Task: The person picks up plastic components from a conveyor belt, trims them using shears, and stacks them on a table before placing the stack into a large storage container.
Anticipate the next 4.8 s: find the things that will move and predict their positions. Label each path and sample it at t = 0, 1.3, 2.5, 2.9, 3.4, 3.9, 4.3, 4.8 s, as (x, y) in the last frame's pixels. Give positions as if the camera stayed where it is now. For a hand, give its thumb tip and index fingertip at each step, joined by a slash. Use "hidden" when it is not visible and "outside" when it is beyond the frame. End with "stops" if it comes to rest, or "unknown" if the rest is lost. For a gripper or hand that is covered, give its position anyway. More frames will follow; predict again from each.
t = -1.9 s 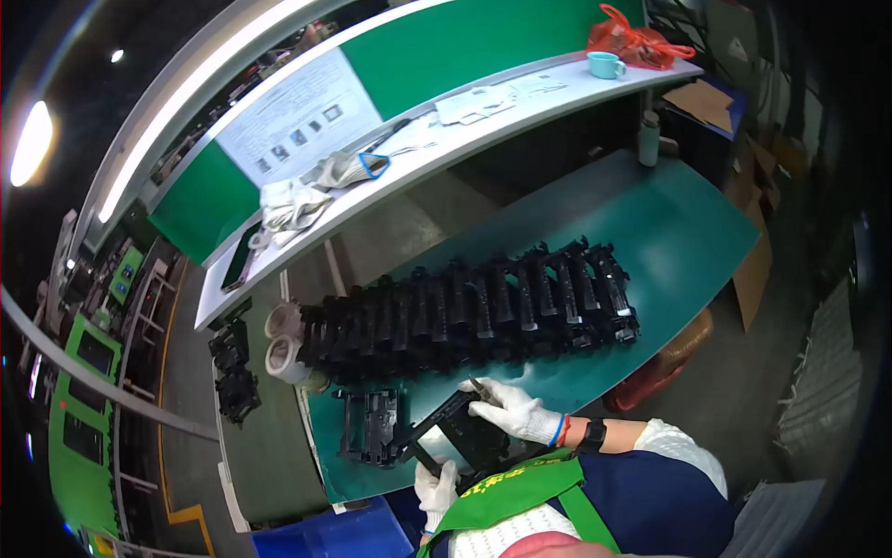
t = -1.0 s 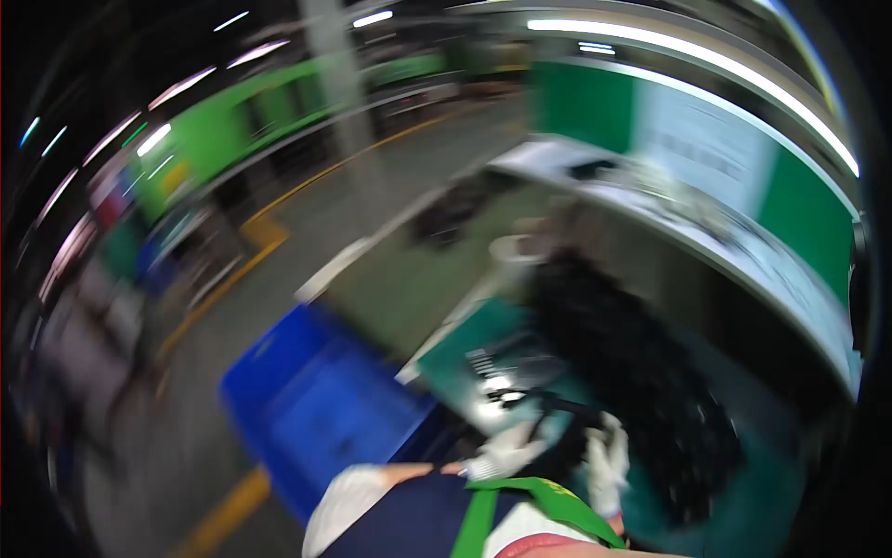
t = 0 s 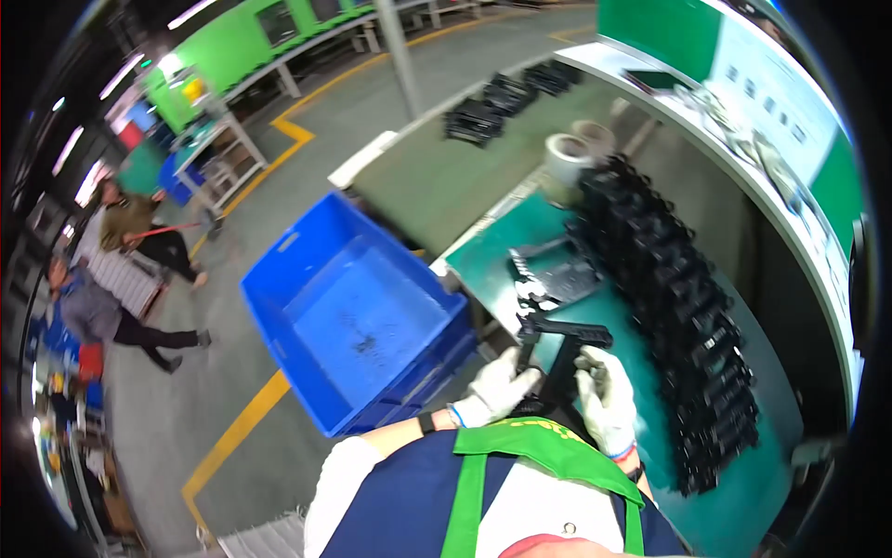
metal trimming shears: hidden (578, 386) (583, 373) (578, 368) (579, 365) (569, 353) (557, 345) (558, 338)
black plastic frame component: (560, 365) (603, 356) (602, 343) (601, 339) (609, 338) (600, 334) stops
black plastic frame component: (553, 275) (553, 275) (568, 285) (560, 286) (569, 295) (560, 302) (551, 294) (549, 285)
left hand: (537, 373)/(530, 361) (589, 353)/(586, 352) (545, 280)/(551, 263) (539, 267)/(544, 262) (544, 288)/(557, 270) (535, 290)/(546, 275) (530, 283)/(537, 273) (526, 277)/(535, 268)
right hand: (584, 376)/(590, 352) (577, 401)/(580, 371) (577, 384)/(585, 361) (572, 379)/(581, 357) (575, 376)/(587, 356) (566, 360)/(576, 344) (561, 355)/(566, 340) (561, 352)/(563, 339)

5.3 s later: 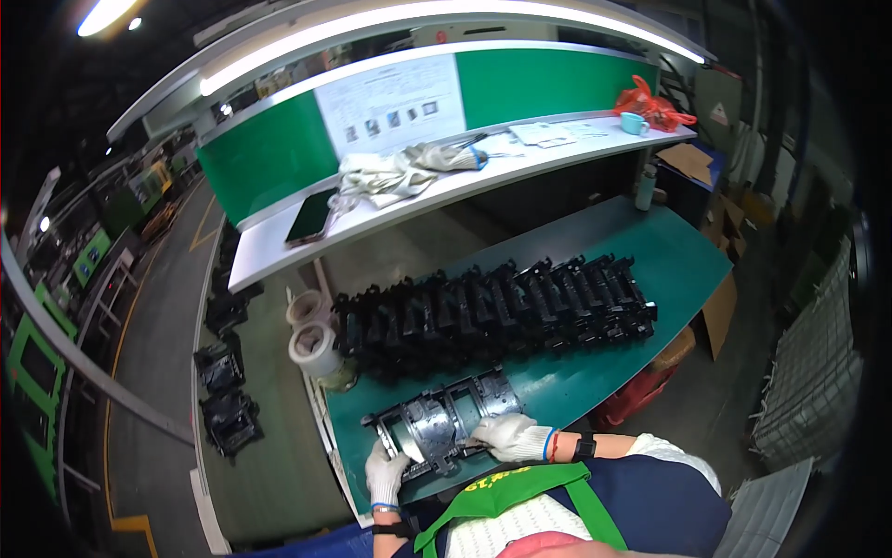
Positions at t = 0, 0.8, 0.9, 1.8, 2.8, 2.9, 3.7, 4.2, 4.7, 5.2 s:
metal trimming shears: (475, 444) (487, 421) (485, 426) (478, 444) (489, 440) (489, 440) (496, 438) (540, 402) (558, 429) (712, 368)
black plastic frame component: (482, 405) (489, 390) (486, 393) (481, 406) (495, 403) (495, 403) (495, 399) (497, 404) (508, 406) (700, 298)
black plastic frame component: (415, 435) (423, 425) (424, 424) (424, 440) (418, 440) (417, 440) (397, 438) (405, 432) (419, 432) (609, 364)
left hand: (403, 455)/(394, 440) (414, 444)/(400, 431) (412, 444)/(396, 429) (408, 456)/(392, 442) (401, 458)/(391, 444) (401, 458)/(392, 444) (404, 438)/(386, 416) (432, 435)/(406, 410) (448, 438)/(427, 414) (606, 398)/(597, 339)
right hand: (489, 444)/(479, 441) (506, 429)/(487, 417) (503, 432)/(484, 421) (494, 444)/(484, 441) (512, 437)/(495, 436) (512, 437)/(495, 436) (512, 432)/(497, 430) (520, 414)/(515, 398) (541, 411)/(534, 400) (705, 350)/(711, 329)

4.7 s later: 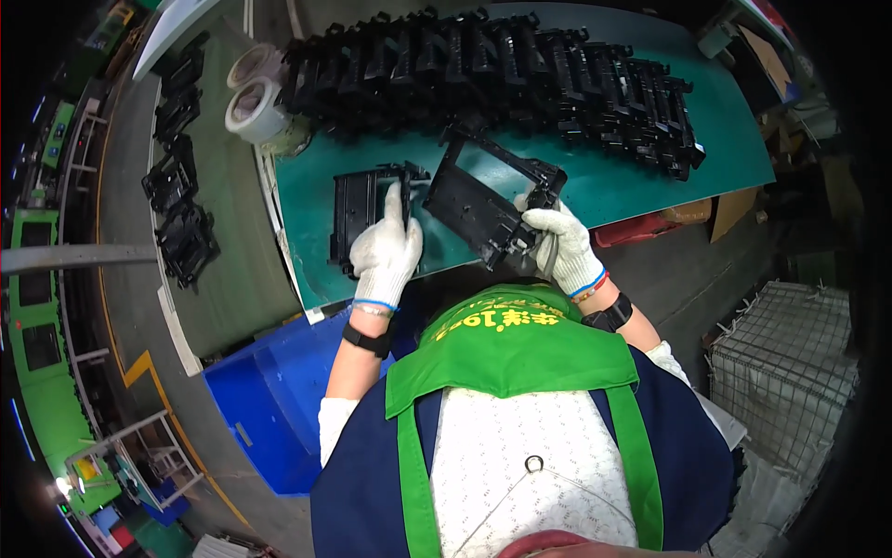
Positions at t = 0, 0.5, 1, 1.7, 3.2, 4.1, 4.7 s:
metal trimming shears: (546, 244) (738, 274) (751, 252) (688, 170) (701, 169) (698, 176) (671, 191)
black plastic frame component: (491, 195) (751, 187) (746, 212) (673, 136) (678, 135) (675, 134) (692, 135)
black plastic frame component: (374, 212) (565, 199) (670, 144) (633, 124) (636, 120) (645, 121) (669, 123)
left hand: (410, 223)/(388, 189) (628, 243)/(635, 153) (730, 150)/(726, 126) (691, 148)/(680, 140) (687, 152)/(692, 147) (688, 180)/(710, 168) (407, 202)/(394, 184)
right hand: (531, 214)/(525, 195) (740, 248)/(753, 231) (734, 239)/(744, 234) (679, 176)/(689, 154) (689, 173)/(695, 154) (685, 177)/(695, 159) (655, 189)/(651, 171)

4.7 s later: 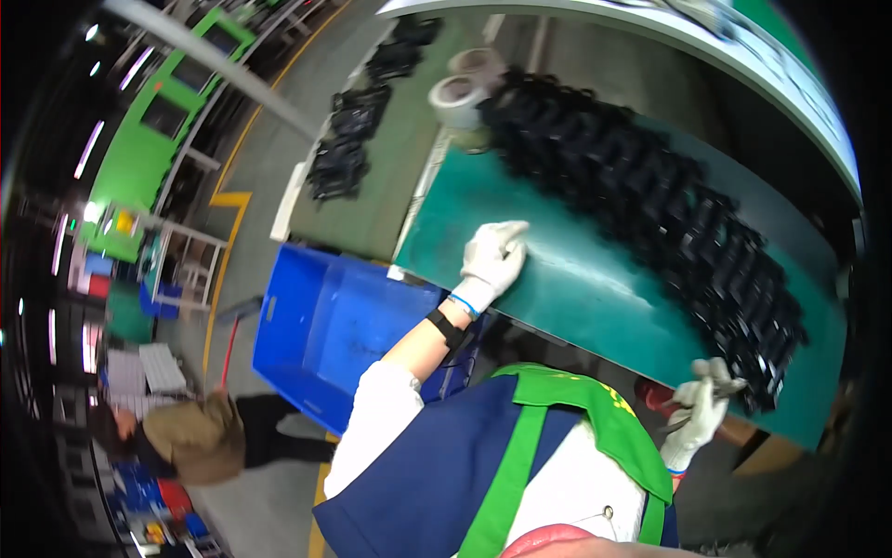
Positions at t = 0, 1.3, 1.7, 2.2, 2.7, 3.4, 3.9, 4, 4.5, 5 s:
metal trimming shears: (716, 389) (544, 299) (556, 300) (555, 303) (596, 305) (606, 307) (618, 260) (612, 250) (641, 266) (611, 307)
black plastic frame component: (336, 169) (294, 182) (293, 186) (440, 194) (560, 284) (571, 290) (558, 255) (562, 257) (571, 263) (571, 280)
black plastic frame component: (358, 113) (330, 164) (336, 182) (474, 241) (466, 228) stops
left hand: (518, 247)/(519, 227) (313, 184)/(323, 179) (298, 201)/(313, 196) (421, 218)/(424, 201) (521, 280)/(533, 266) (540, 284)/(551, 272) (553, 268)/(558, 258) (558, 269)/(558, 257) (569, 281)/(570, 258) (583, 313)/(590, 271)
right hand: (704, 378)/(713, 362) (545, 296)/(539, 297) (558, 299)/(541, 301) (548, 311)/(540, 320) (602, 325)/(614, 303) (616, 327)/(623, 313) (613, 288)/(633, 271) (610, 278)/(629, 260) (620, 283)/(632, 278) (599, 303)/(594, 311)

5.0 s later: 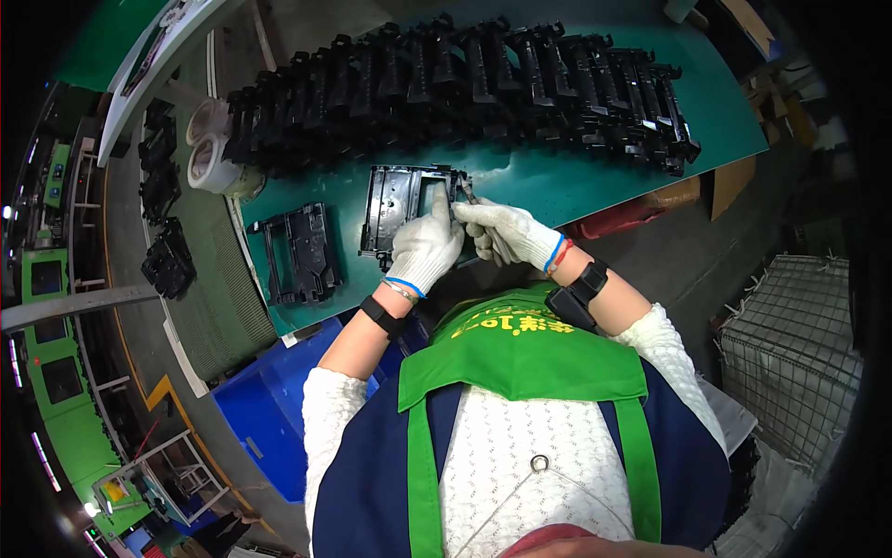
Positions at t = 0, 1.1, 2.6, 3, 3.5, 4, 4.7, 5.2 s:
metal trimming shears: (472, 199) (428, 236) (791, 263) (778, 256) (712, 176) (699, 158) (746, 202) (485, 228)
black plastic frame component: (413, 212) (443, 189) (794, 190) (778, 209) (697, 134) (687, 121) stops
black plastic frame component: (297, 254) (292, 256) (677, 178) (732, 158) (660, 118) stops
left hand: (457, 225)/(432, 186) (314, 226)/(297, 209) (681, 189)/(669, 100) (749, 166)/(742, 126) (696, 115)/(687, 104) (691, 146)/(678, 127) (577, 210)/(588, 179) (303, 283)/(281, 270)
right hand: (458, 206)/(462, 216) (444, 242)/(421, 225) (765, 227)/(782, 221) (759, 235)/(769, 230) (694, 172)/(700, 158) (687, 165)/(696, 145) (729, 185)/(736, 170) (485, 246)/(464, 247)

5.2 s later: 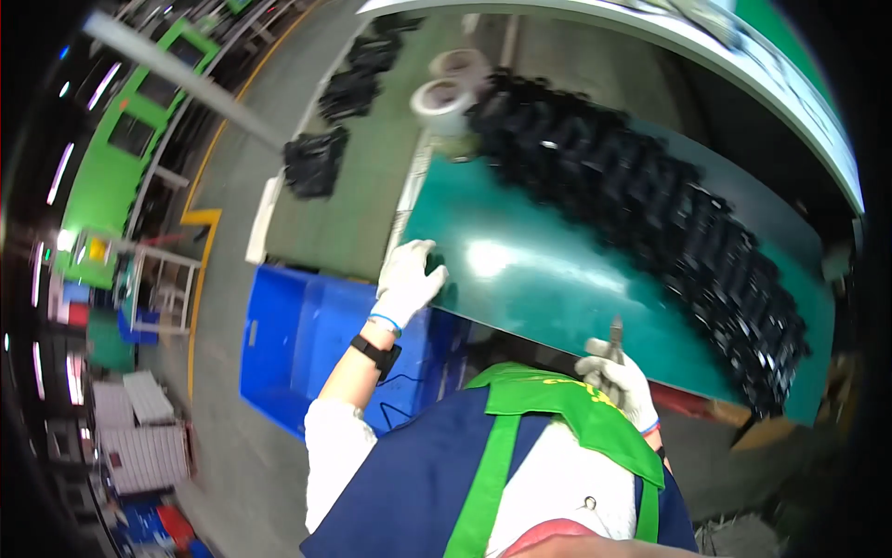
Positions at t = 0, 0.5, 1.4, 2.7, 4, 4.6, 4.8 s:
metal trimming shears: (615, 346) (536, 310) (532, 312) (527, 284) (638, 320) (635, 294) (630, 284)
black plastic frame component: (315, 163) (300, 166) (306, 158) (490, 284) (564, 306) stops
black plastic frame component: (347, 95) (347, 95) (304, 185) (470, 337) (499, 235) stops
left hand: (439, 268)/(426, 241) (323, 195)/(308, 182) (339, 164)/(330, 158) (482, 224)/(501, 246) (538, 271)/(557, 244) (556, 272)/(595, 269) (548, 273)/(579, 262)
right hand: (608, 360)/(586, 346) (534, 326)/(521, 319) (524, 324)/(525, 328) (504, 306)/(504, 268) (637, 337)/(644, 303) (648, 307)/(636, 281) (652, 298)/(639, 273)

